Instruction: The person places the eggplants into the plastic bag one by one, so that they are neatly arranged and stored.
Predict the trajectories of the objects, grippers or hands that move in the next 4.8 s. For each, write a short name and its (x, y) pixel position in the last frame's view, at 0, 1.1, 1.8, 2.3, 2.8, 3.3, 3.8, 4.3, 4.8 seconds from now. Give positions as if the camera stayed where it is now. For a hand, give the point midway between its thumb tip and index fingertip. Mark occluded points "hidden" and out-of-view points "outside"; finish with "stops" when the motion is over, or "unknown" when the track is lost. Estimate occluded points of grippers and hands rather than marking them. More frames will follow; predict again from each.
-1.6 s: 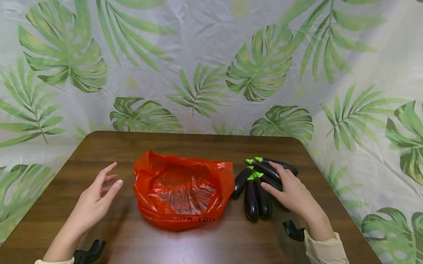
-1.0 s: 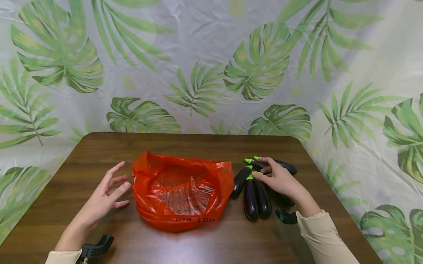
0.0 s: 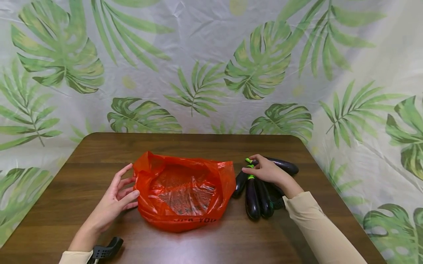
dark purple eggplant: (241, 182) (241, 182) (240, 182) (241, 180) (243, 175) (247, 161) (235, 148) (212, 148) (189, 159)
left hand: (140, 176) (148, 172) (143, 177) (142, 179) stops
right hand: (248, 164) (241, 163) (239, 166) (239, 166) (243, 161) (249, 144) (237, 129) (215, 130) (189, 140)

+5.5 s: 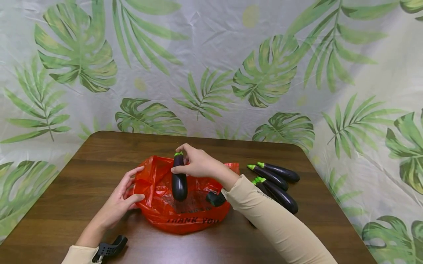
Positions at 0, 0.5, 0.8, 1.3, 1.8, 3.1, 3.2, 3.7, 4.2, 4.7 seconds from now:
dark purple eggplant: (179, 177) (174, 189) (173, 192) (169, 195) (169, 194) (166, 201) (166, 201) (167, 201) stops
right hand: (177, 160) (172, 172) (170, 176) (167, 181) (166, 178) (164, 189) (165, 189) (167, 188) (168, 186) (170, 179)

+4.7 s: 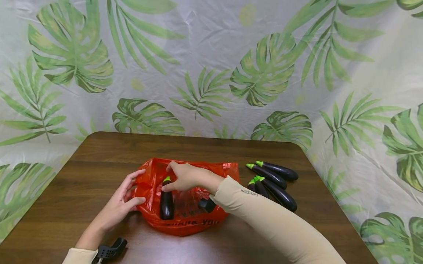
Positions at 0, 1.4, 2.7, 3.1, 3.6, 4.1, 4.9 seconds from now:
right hand: (168, 179) (198, 164) (232, 162) (243, 164) (253, 170) (256, 177) (253, 183)

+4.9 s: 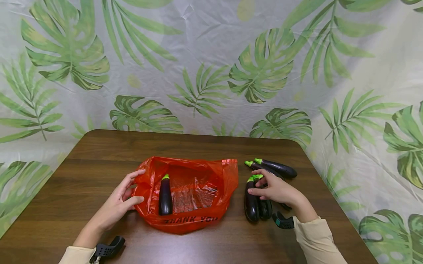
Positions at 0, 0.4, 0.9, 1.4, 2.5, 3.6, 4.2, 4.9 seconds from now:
dark purple eggplant: (251, 200) (251, 200) (250, 200) (248, 201) (245, 202) (243, 202) (246, 199) (254, 185)
right hand: (252, 181) (250, 183) (248, 184) (247, 187) (242, 189) (240, 190) (244, 184) (253, 172)

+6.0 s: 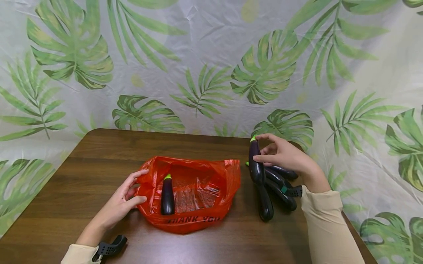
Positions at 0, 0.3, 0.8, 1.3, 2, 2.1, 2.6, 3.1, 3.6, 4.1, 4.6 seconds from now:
dark purple eggplant: (256, 161) (251, 157) (241, 155) (229, 155) (209, 164) (207, 166) (198, 175) (192, 183) (190, 189) (190, 195) (188, 193)
right hand: (256, 147) (252, 144) (243, 141) (231, 142) (210, 150) (207, 152) (197, 161) (191, 169) (188, 176) (187, 182) (186, 182)

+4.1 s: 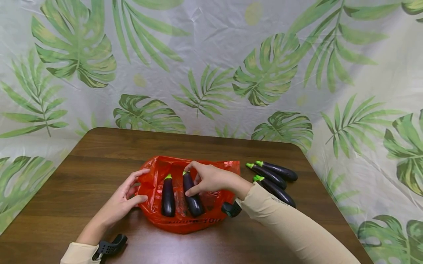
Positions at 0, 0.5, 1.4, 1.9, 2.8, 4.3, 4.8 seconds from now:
dark purple eggplant: (192, 195) (189, 193) (183, 192) stops
right hand: (189, 182) (187, 182) (180, 181) (179, 183) (183, 185) (183, 179) (184, 177)

